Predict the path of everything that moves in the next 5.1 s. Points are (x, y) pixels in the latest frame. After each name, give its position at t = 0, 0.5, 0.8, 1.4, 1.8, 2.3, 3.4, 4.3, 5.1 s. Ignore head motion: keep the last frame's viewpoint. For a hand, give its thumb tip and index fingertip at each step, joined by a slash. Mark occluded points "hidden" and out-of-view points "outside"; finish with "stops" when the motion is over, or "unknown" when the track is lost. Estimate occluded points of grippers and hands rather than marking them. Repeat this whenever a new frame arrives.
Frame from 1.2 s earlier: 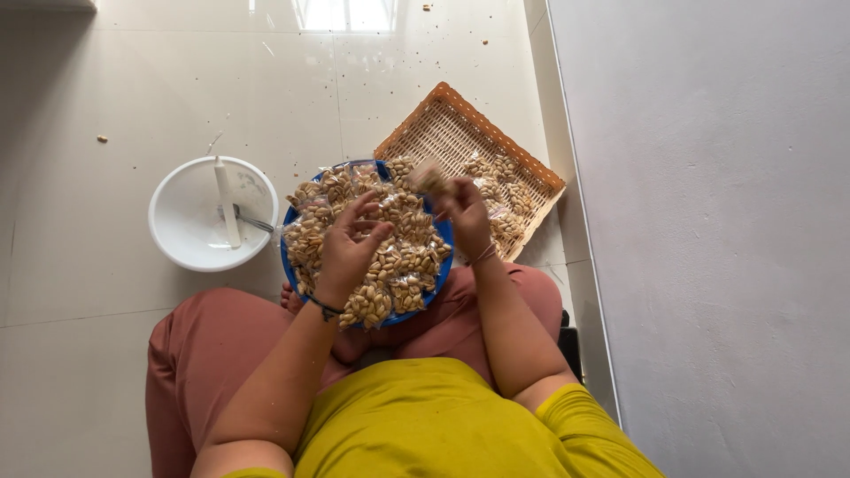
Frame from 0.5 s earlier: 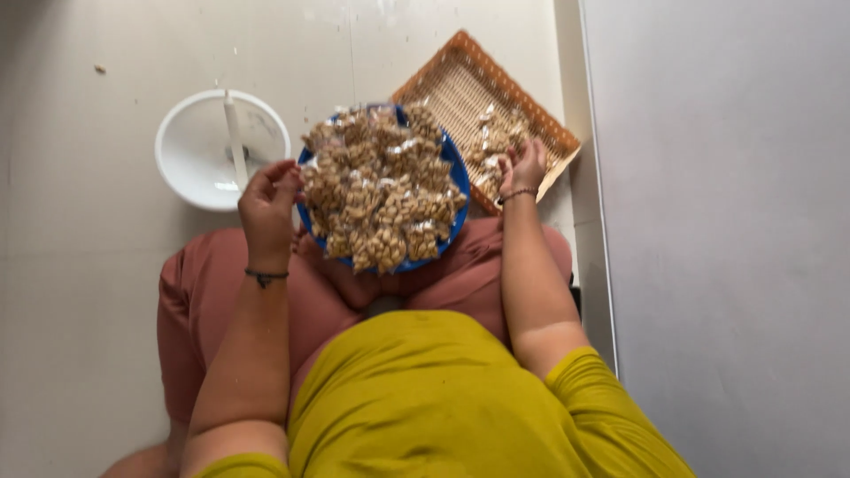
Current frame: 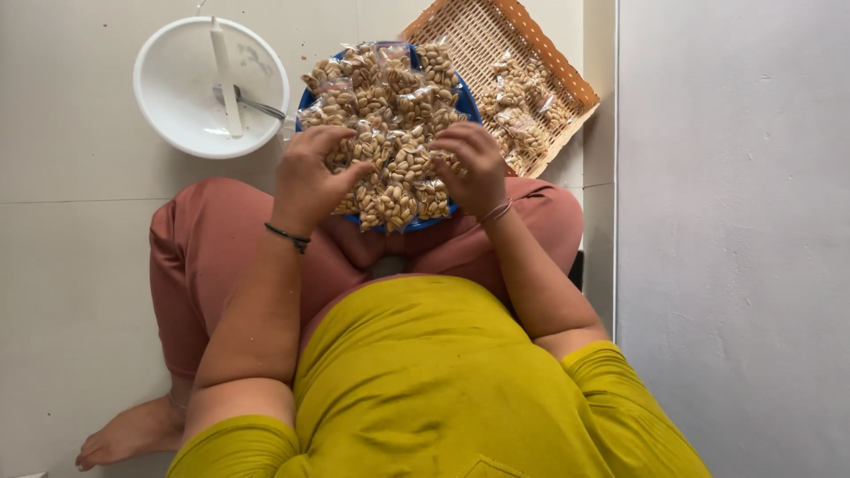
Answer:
small clear packet of peanuts: hidden hidden (391, 169) (407, 152) (420, 121) (409, 88) (398, 109) (400, 111) (404, 119)
left hand: (375, 168)/(354, 132) (382, 179)/(377, 155) (382, 183)/(389, 154) (404, 154)/(402, 143) (416, 135)/(410, 116) (399, 113)/(390, 80) (390, 121)/(384, 99) (401, 125)/(387, 92) (406, 141)/(403, 105)
right hand: (433, 155)/(429, 144) (390, 225)/(380, 179) (402, 215)/(384, 177) (402, 170)/(403, 134) (418, 132)/(419, 125) (423, 114)/(406, 113) (404, 134)/(407, 115) (412, 122)/(416, 113) (408, 133)/(407, 107)

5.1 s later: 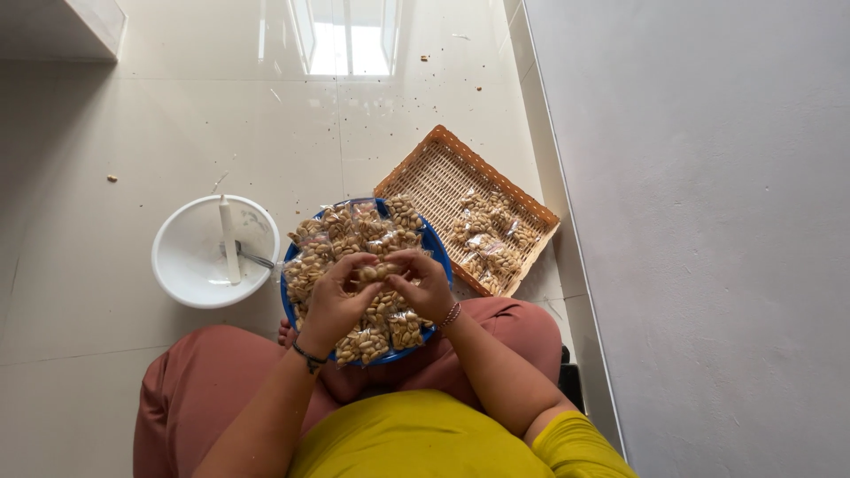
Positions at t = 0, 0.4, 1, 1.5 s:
small clear packet of peanuts: (377, 271) (381, 269) (506, 226) (502, 228)
left hand: (383, 286)/(378, 259) (379, 275)/(379, 264) (310, 272)/(309, 255) (324, 280)/(322, 266)
right hand: (387, 278)/(384, 257) (386, 277)/(386, 266) (495, 221)/(512, 210) (411, 242)/(404, 235)

